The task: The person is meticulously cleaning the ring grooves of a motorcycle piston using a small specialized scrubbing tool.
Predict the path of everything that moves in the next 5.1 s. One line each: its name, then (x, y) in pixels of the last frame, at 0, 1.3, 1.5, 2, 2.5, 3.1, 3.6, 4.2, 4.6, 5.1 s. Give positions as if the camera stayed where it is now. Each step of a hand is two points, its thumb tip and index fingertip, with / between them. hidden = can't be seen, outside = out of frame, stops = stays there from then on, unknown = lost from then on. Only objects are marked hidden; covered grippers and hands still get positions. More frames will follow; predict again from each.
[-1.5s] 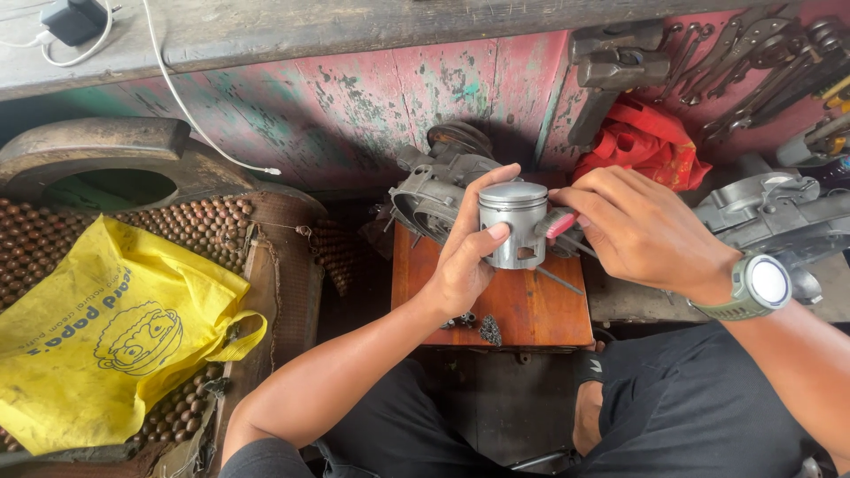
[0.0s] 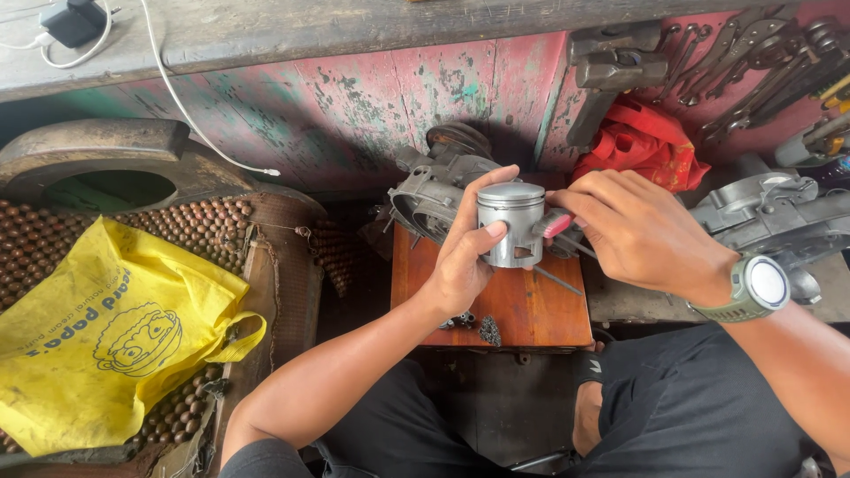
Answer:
silver motorcycle piston: (513, 226) (477, 221) (463, 228) (451, 239) (458, 236) (491, 230) (500, 229) stops
pink toothbrush: (560, 224) (560, 107) (499, 51) (477, 42) (533, 140) (558, 199) (549, 227) (554, 219) (549, 227) (564, 207)
left hand: (500, 226)/(515, 171) (466, 223)/(476, 171) (449, 228)/(464, 175) (435, 241)/(454, 184) (443, 236)/(458, 185) (476, 231)/(491, 179) (484, 230)/(500, 176) (485, 231)/(501, 177) (486, 232)/(502, 179) (494, 229)/(509, 179)
right hand: (580, 210)/(556, 197) (562, 79)/(533, 44) (515, 30)/outside (491, 15)/outside (518, 137)/(498, 82) (574, 206)/(568, 198) (569, 213)/(560, 206) (566, 212)/(567, 206) (561, 219)/(562, 210) (576, 202)/(580, 197)

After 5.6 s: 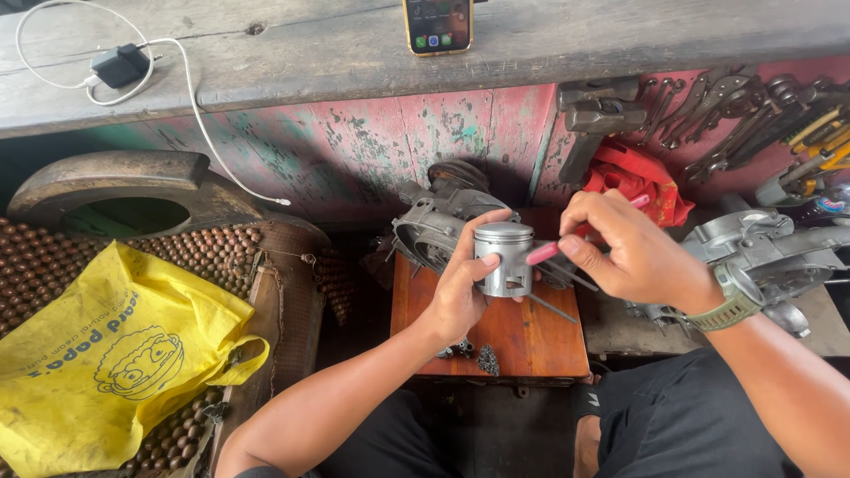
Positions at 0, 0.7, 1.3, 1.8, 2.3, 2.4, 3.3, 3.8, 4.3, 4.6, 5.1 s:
right hand: (563, 243)/(569, 238) (569, 239)/(572, 231) (574, 232)/(574, 220) (568, 241)/(569, 227) (565, 244)/(563, 230) (574, 231)/(571, 219) (559, 246)/(554, 233) (564, 240)/(556, 225) (570, 235)/(565, 219) (573, 232)/(567, 213) (564, 240)/(556, 225)

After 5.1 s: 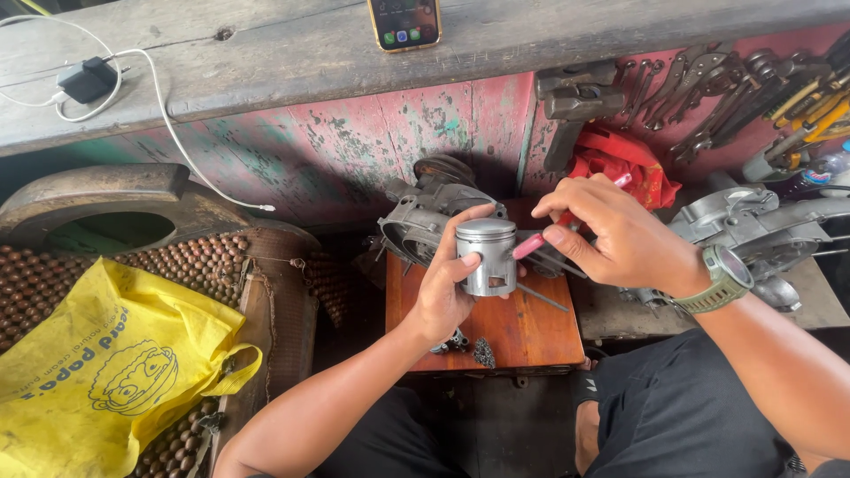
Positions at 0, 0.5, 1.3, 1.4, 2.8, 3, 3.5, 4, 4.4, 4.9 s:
silver motorcycle piston: (487, 256) (488, 257) (488, 256) (488, 257) (488, 257) (488, 257) (490, 256) (489, 254) (503, 230) (523, 232)
pink toothbrush: (538, 240) (542, 232) (535, 245) (532, 248) (534, 249) (541, 235) (532, 253) (540, 236) (556, 212) (571, 230)
left hand: (472, 260)/(489, 206) (473, 260)/(490, 205) (472, 260)/(488, 206) (471, 258)/(487, 205) (472, 260)/(488, 205) (472, 262)/(489, 205) (473, 260)/(489, 206) (472, 257)/(488, 202) (461, 218)/(498, 177) (481, 211)/(519, 177)
right hand: (545, 231)/(536, 216) (550, 223)/(542, 206) (541, 235)/(534, 216) (538, 240)/(530, 222) (540, 240)/(531, 221) (549, 229)/(540, 207) (537, 246)/(528, 223) (547, 229)/(536, 207) (565, 199)/(555, 169) (581, 215)/(569, 187)

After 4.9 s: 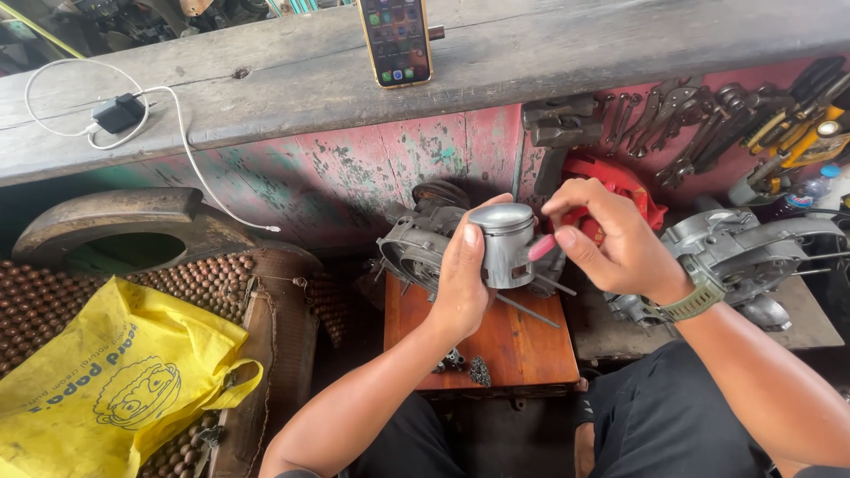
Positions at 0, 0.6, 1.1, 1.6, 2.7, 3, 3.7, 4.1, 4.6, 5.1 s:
left hand: (466, 227)/(502, 196) (476, 230)/(502, 194) (481, 231)/(506, 196) (471, 230)/(508, 198) (471, 235)/(510, 203) (499, 245)/(509, 202) (487, 241)/(520, 206) (476, 240)/(532, 218) (476, 243)/(524, 216) (482, 235)/(518, 204)
right hand: (556, 229)/(546, 205) (562, 225)/(573, 237) (556, 227)/(573, 237) (557, 230)/(574, 238) (551, 245)/(574, 248) (554, 236)/(577, 242) (556, 235)/(578, 242) (555, 241)/(578, 249) (559, 232)/(584, 238) (554, 243)/(580, 248)

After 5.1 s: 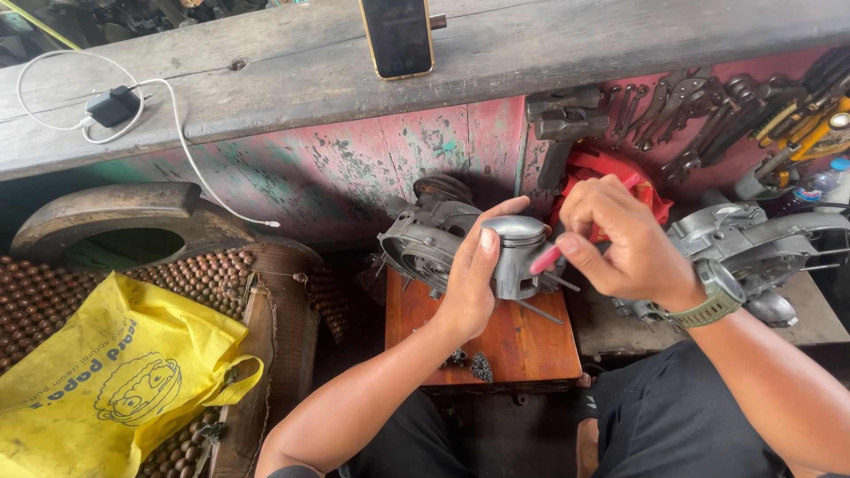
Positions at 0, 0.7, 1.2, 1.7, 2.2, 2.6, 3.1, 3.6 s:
right hand: (557, 240)/(584, 245) (559, 235)/(583, 242) (569, 226)/(593, 234) (564, 234)/(586, 242) (557, 234)/(582, 238) (562, 225)/(586, 232) (555, 233)/(580, 240) (554, 233)/(577, 238)

